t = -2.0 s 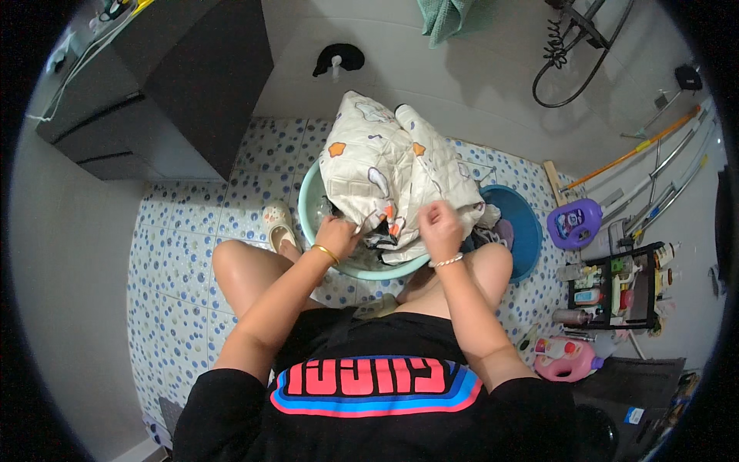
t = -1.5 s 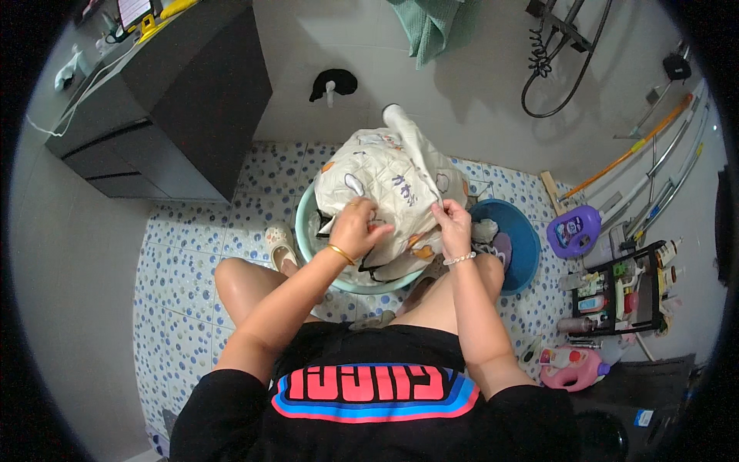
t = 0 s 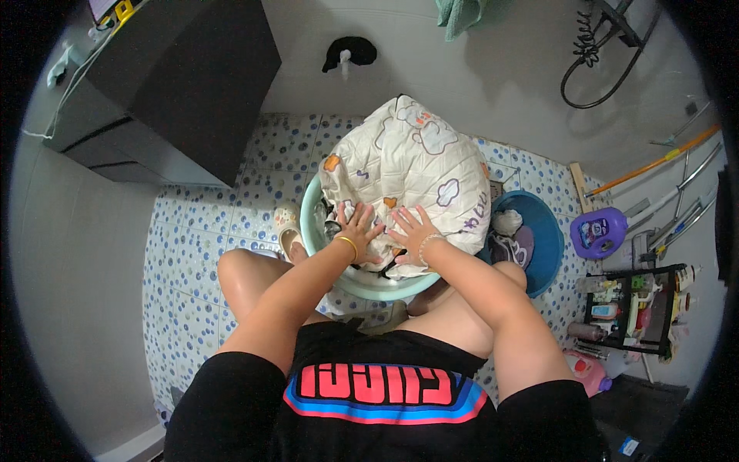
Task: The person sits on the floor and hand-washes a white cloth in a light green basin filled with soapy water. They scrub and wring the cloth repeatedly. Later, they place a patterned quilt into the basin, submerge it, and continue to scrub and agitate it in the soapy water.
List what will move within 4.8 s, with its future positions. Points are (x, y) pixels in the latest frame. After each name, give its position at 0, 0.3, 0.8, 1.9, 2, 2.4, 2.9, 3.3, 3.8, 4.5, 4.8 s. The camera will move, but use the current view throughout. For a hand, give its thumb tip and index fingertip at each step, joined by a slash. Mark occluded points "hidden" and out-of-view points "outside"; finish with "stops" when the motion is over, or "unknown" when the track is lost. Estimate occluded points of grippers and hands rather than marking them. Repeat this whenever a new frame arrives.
left hand: (381, 261)/(382, 224) (385, 260)/(382, 224) (394, 257)/(383, 222) (380, 239)/(372, 234) (375, 240)/(369, 235) (368, 241)/(359, 231) (371, 228)/(369, 213) (381, 255)/(375, 234) (373, 252)/(373, 242) (382, 226)/(374, 218) (375, 198)/(374, 198)
right hand: (397, 258)/(391, 229) (393, 259)/(389, 227) (396, 255)/(390, 225) (386, 229)/(377, 203) (390, 226)/(377, 200) (417, 221)/(412, 209) (412, 226)/(412, 214) (391, 258)/(393, 231) (391, 243)/(394, 231) (422, 213)/(422, 197) (435, 177)/(431, 154)

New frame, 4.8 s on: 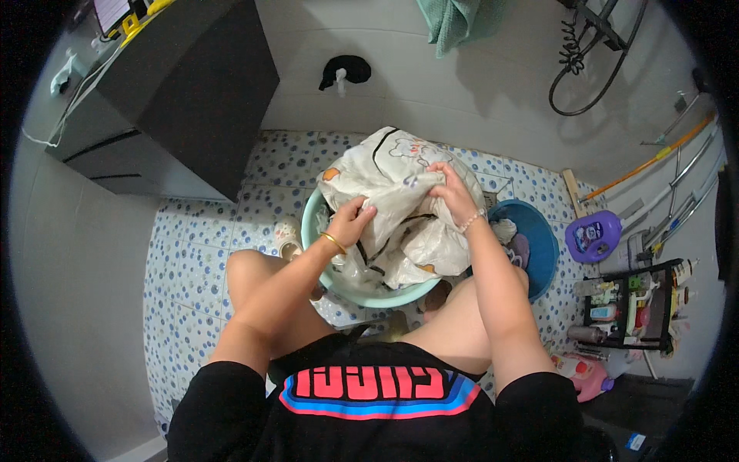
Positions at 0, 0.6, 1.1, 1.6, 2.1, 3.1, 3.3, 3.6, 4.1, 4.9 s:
cream cartoon-patterned quilt: (400, 206) (402, 204) (402, 198) (406, 202) (413, 202) (409, 206) (408, 206) (405, 201) (431, 198) (446, 197)
left hand: (374, 210)/(373, 211) (376, 204)/(386, 210) (373, 259)/(372, 204) (377, 262)/(367, 207) (379, 259)/(371, 223) (386, 162)/(377, 161) (389, 168)/(389, 158) (439, 223)/(450, 211) (443, 180)/(457, 163) (401, 202)/(388, 181)
right hand: (430, 190)/(426, 168) (363, 207)/(366, 209) (388, 258)/(390, 216) (386, 261)/(385, 226) (397, 253)/(394, 231) (381, 265)/(384, 251) (402, 219)/(408, 213) (438, 171)/(462, 153) (517, 193)/(504, 181) (539, 206)/(527, 192)

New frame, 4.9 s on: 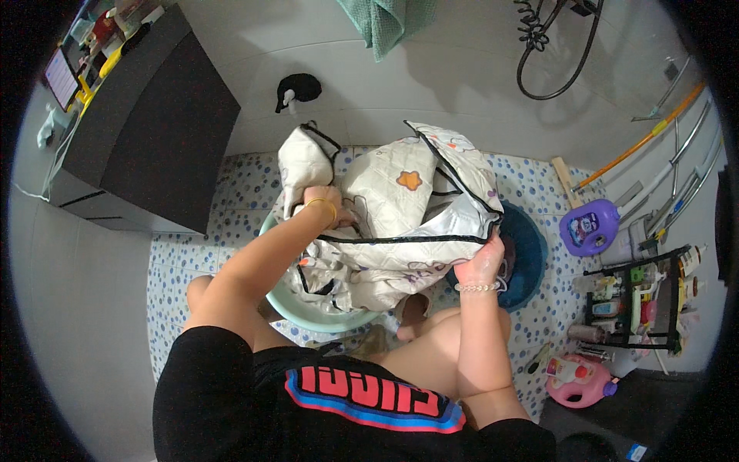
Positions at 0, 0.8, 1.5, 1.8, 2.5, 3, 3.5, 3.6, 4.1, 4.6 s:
cream cartoon-patterned quilt: (387, 216) (390, 202) (401, 203) (397, 195) (397, 200) (386, 199) (348, 204) stops
left hand: (348, 224)/(337, 202) (319, 185)/(313, 171) (396, 216)/(363, 198) (433, 248)/(439, 192) (318, 194)/(280, 169) (357, 211)/(343, 173) (331, 233)/(332, 222) (350, 238)/(336, 234) (346, 230)/(340, 212) (359, 220)/(350, 212)
right hand: (491, 217)/(474, 202) (513, 226)/(500, 201) (525, 252)/(510, 216) (527, 260)/(512, 224) (519, 242)/(506, 211) (500, 223)/(481, 199) (321, 239)/(316, 215) (350, 234)/(358, 226) (372, 224)/(383, 223) (339, 224)/(336, 226)

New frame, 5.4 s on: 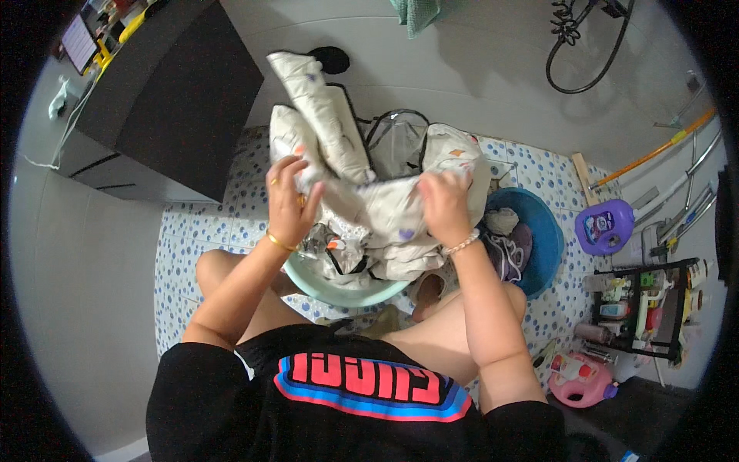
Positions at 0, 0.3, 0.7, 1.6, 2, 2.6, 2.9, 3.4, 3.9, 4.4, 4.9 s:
cream cartoon-patterned quilt: (372, 185) (368, 180) (369, 177) (387, 181) (371, 187) (363, 174) (365, 172) (365, 175) (379, 183) (378, 196) (386, 194)
left hand: (321, 185)/(305, 163) (353, 228)/(339, 190) (359, 265)/(353, 231) (361, 254)/(349, 226) (338, 236)/(331, 211) (301, 178)/(321, 178) (332, 180)/(349, 190) (345, 181)/(357, 186) (362, 254)/(345, 211) (353, 267)/(356, 247) (345, 265)/(346, 254)
right hand: (424, 186)/(422, 183) (360, 203)/(355, 167) (362, 254)/(358, 220) (354, 247)/(360, 219) (357, 207)/(363, 176) (375, 189)/(372, 174) (332, 188)/(338, 185) (343, 170)/(349, 178) (359, 209)/(357, 166) (360, 272)/(365, 243) (361, 246)/(366, 228)

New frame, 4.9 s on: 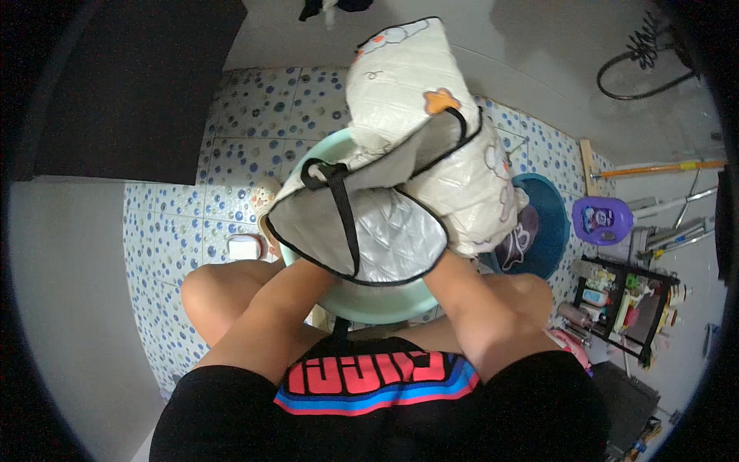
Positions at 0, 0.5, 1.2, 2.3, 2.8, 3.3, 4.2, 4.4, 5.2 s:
cream cartoon-patterned quilt: (404, 167) (411, 175) (430, 180) (407, 166) (410, 171) (409, 182) (408, 174) (411, 182) (435, 183)
left hand: (351, 247)/(350, 231) (346, 228)/(347, 223) (357, 180)/(369, 185) (355, 163)/(380, 173) (419, 227)/(404, 201) (371, 157)/(379, 152) (336, 141)/(369, 155) (331, 156)/(342, 160) (392, 264)/(350, 188)
right hand: (376, 231)/(380, 208) (406, 183)/(426, 178) (411, 224)/(415, 193) (357, 184)/(366, 191) (394, 209)/(412, 184) (413, 183)/(416, 167) (462, 190)/(470, 162) (497, 162)/(513, 153) (442, 193)/(435, 201)

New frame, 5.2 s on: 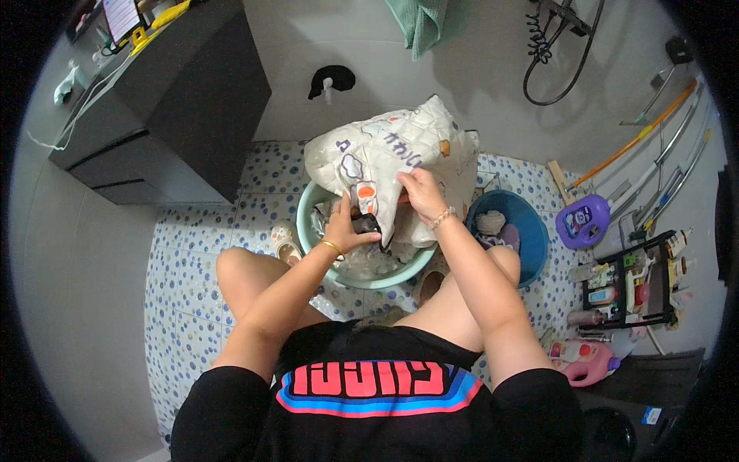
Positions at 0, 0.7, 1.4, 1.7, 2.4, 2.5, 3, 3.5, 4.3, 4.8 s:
cream cartoon-patterned quilt: (395, 173) (384, 186) (382, 190) (381, 197) (379, 195) (380, 194) (377, 195) (380, 192) (379, 181) (387, 183)
left hand: (378, 240)/(344, 190) (343, 202)/(351, 211) (378, 241)/(383, 196) (365, 258)/(360, 207) (374, 257)/(363, 215) (376, 258)/(361, 223) (376, 261)/(356, 248) (370, 245)/(358, 227) (368, 194)/(378, 194) (368, 189)/(380, 191)
right hand: (398, 174)/(397, 183) (416, 234)/(423, 221) (401, 244)/(407, 237) (401, 265)/(383, 222) (395, 269)/(376, 227) (393, 269)/(376, 227) (384, 267)/(380, 259) (398, 218)/(400, 214) (376, 194)/(381, 195) (376, 193)/(382, 201)

